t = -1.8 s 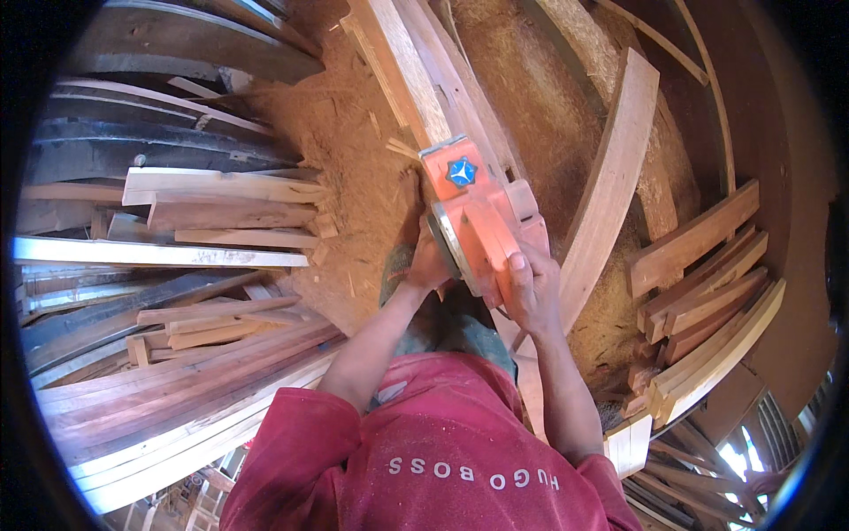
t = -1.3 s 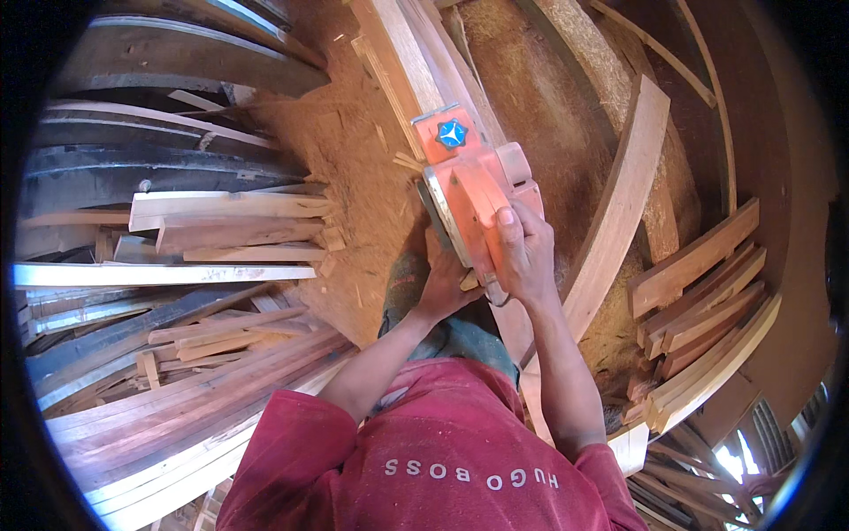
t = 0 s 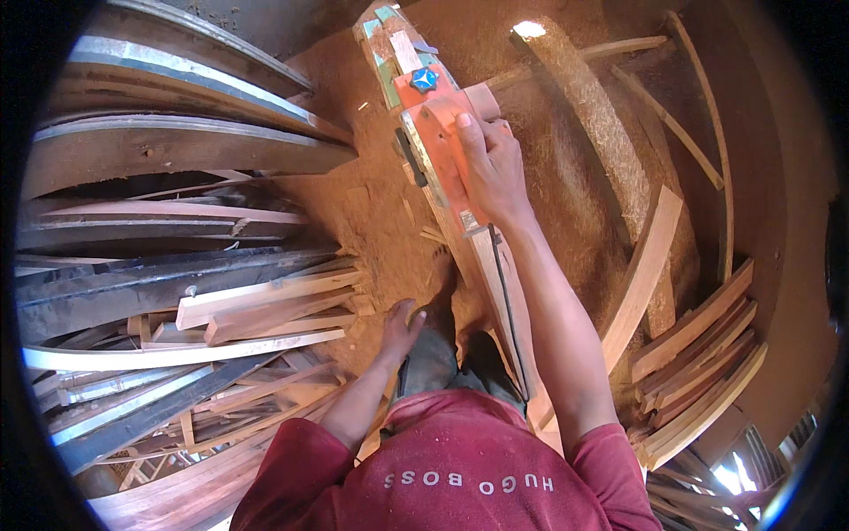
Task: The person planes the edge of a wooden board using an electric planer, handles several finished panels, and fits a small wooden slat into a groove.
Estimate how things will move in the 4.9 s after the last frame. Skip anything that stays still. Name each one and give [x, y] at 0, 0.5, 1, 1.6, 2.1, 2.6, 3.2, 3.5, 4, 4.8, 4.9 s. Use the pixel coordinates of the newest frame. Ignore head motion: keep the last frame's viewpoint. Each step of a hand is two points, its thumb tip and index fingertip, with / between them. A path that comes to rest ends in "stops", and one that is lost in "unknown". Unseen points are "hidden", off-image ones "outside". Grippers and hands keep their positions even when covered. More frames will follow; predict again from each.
orange electric planer: [447, 133] [414, 77] [393, 41] [579, 399] [554, 492] [557, 473] [562, 454] stops
left hand: [422, 316]/[413, 302] [411, 311]/[401, 300] [402, 318]/[393, 308] [420, 320]/[411, 319] [469, 373]/[456, 370] [476, 386]/[461, 379] [481, 389]/[465, 384] [483, 391]/[467, 386] [480, 386]/[462, 384] [483, 398]/[467, 394] [484, 400]/[467, 396]
right hand: [464, 120]/[462, 145] [423, 42]/[431, 72] outside/[397, 0] [568, 446]/[578, 422] [541, 508]/[551, 499] [551, 490]/[563, 480] [559, 474]/[568, 463] stops

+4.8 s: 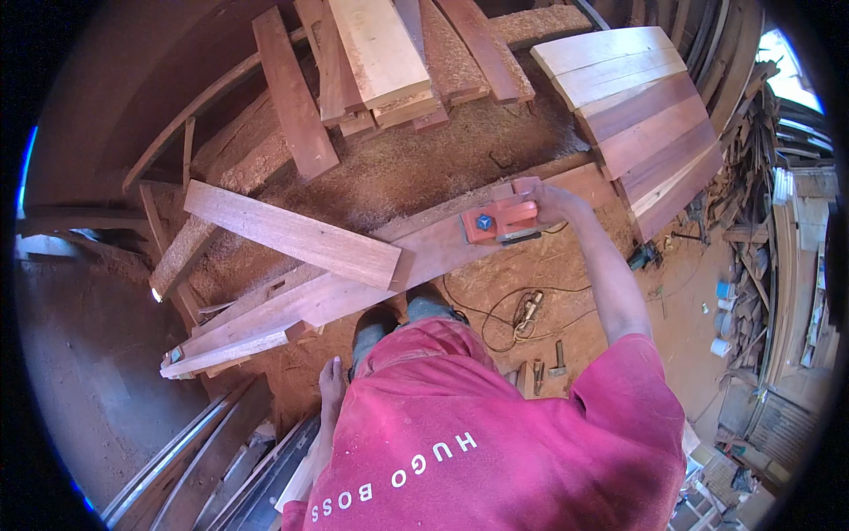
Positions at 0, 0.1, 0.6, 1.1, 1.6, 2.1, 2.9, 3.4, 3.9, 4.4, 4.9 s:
pinkish wooden board: [293, 234] [293, 234] [293, 234] [293, 234] [293, 234] [293, 234] [293, 234] [282, 218] [296, 231] [307, 247] [228, 351]
left hand: [336, 359]/[341, 368] [338, 359]/[343, 368] [342, 354]/[343, 356] [350, 354]/[352, 354] [348, 353]/[350, 353] [348, 353]/[351, 352] [351, 361]/[355, 361] [346, 381]/[351, 381] [277, 277]/[286, 267] [266, 245]/[286, 233] [174, 388]/[177, 359]
right hand: [533, 222]/[526, 210] [536, 222]/[529, 210] [531, 216]/[519, 200] [543, 218]/[530, 206] [543, 218]/[531, 209] [544, 215]/[531, 207] [444, 246]/[423, 201] [364, 274]/[354, 249] [396, 333]/[382, 281] [393, 380]/[365, 337] [353, 371]/[307, 362]

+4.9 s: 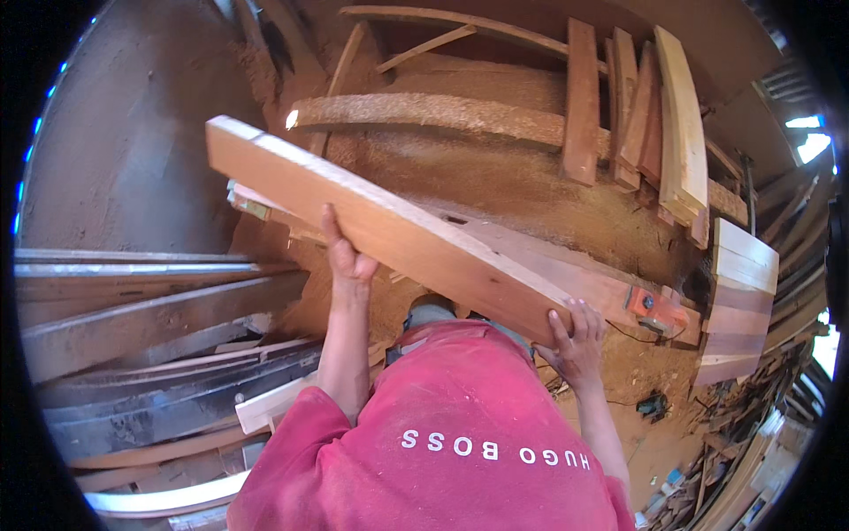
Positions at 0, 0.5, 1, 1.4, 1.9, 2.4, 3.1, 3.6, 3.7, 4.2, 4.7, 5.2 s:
pinkish wooden board: [391, 232] [198, 283] [268, 251] [365, 228] [364, 228] [365, 231] [353, 235] [352, 247] [353, 246] [334, 249] [342, 234] [372, 232]
left hand: [321, 212]/[348, 188] [164, 302]/[174, 273] [196, 238]/[199, 233] [328, 197]/[314, 206] [325, 194]/[312, 206] [310, 191]/[311, 197] [292, 196]/[296, 201] [296, 195]/[298, 203] [297, 194]/[299, 203] [284, 192]/[290, 198] [382, 226]/[376, 239] [428, 229]/[411, 242]
right hand: [548, 342]/[554, 311] [521, 276]/[529, 252] [459, 297]/[449, 266] [517, 286]/[517, 264] [499, 285]/[500, 265] [478, 280]/[482, 262] [470, 282]/[473, 263] [480, 282]/[478, 262] [481, 286]/[483, 264] [529, 320]/[537, 312] [563, 266]/[563, 259] [532, 245]/[528, 237]

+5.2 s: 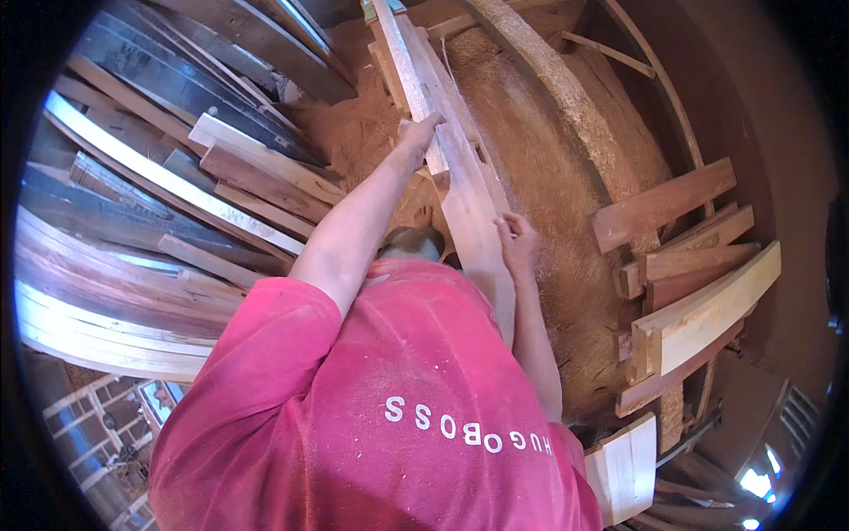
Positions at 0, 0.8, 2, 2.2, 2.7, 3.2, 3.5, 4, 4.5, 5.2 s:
wooden board with knot cluster: [403, 94] [403, 94] [403, 94] [403, 94] [403, 94] [396, 56] [398, 63] [416, 97] [419, 219] [450, 441]
pinkish wooden board: [414, 93] [403, 77] [406, 43] [409, 45] [395, 37] [383, 58] [378, 62] [391, 96] [369, 238] [411, 430]
left hand: [446, 120]/[428, 122] [448, 112]/[419, 118] [344, 330]/[358, 331] [334, 312]/[350, 312] [287, 139]/[301, 147] outside outside outside [428, 42]/[416, 45] [611, 313]/[603, 288]
right hand: [504, 221]/[508, 214] [453, 185]/[455, 181] [413, 61]/[427, 35] [417, 67]/[434, 40] [433, 79]/[453, 79] [464, 196]/[452, 223] [448, 211]/[445, 237] [461, 227]/[456, 253] [413, 395]/[403, 393] [350, 513]/[346, 504]

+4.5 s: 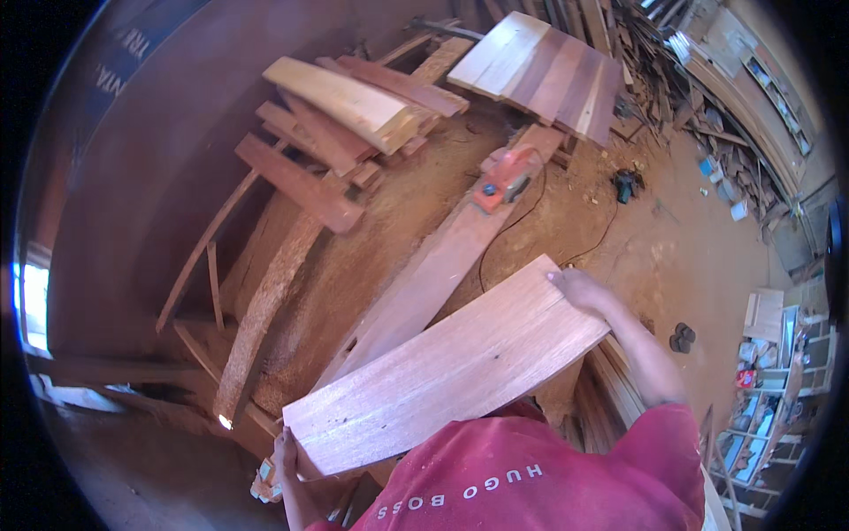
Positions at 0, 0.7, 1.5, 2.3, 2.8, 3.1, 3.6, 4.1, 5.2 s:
wooden board with knot cluster: [422, 361] [578, 213] [596, 120] [589, 102] [512, 56] [448, 30] [435, 40] stops
pinkish wooden board: [458, 389] [576, 262] [607, 154] [612, 129] [538, 74] [473, 43] [458, 51] stops
left hand: [284, 427]/[292, 436] [393, 177]/[384, 194] [461, 103]/[446, 120] [492, 127]/[483, 152] [429, 101]/[422, 122] [380, 81]/[376, 100] [381, 83]/[375, 102] [384, 85]/[380, 105] [378, 90]/[370, 107]
right hand: [549, 274]/[560, 282] [697, 234]/[695, 244] [685, 131]/[683, 137] [642, 77]/[642, 85] [558, 23]/[558, 27] outside/[496, 4] [476, 5]/[478, 8] stops

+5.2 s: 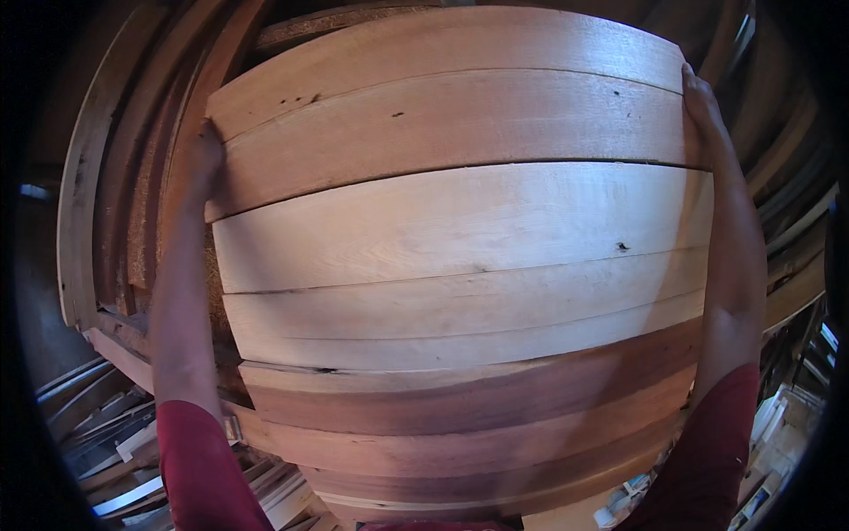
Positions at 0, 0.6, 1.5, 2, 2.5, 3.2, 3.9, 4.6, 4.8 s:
wooden board with knot cluster: [448, 42] [439, 54] [387, 53] stops
pinkish wooden board: [454, 119] [444, 133] [387, 133] stops
left hand: [204, 118]/[209, 127] [219, 118]/[218, 137] [179, 137]/[179, 138] [192, 139]/[194, 137] [191, 141]/[193, 139] [193, 140]/[193, 139] [176, 296]/[182, 296] [240, 496]/[248, 494] [233, 486]/[237, 486]
right hand: [684, 62]/[683, 76] [692, 79]/[680, 87] outside outside outside outside [586, 409]/[605, 377] outside/[441, 522] [287, 522]/[290, 507]

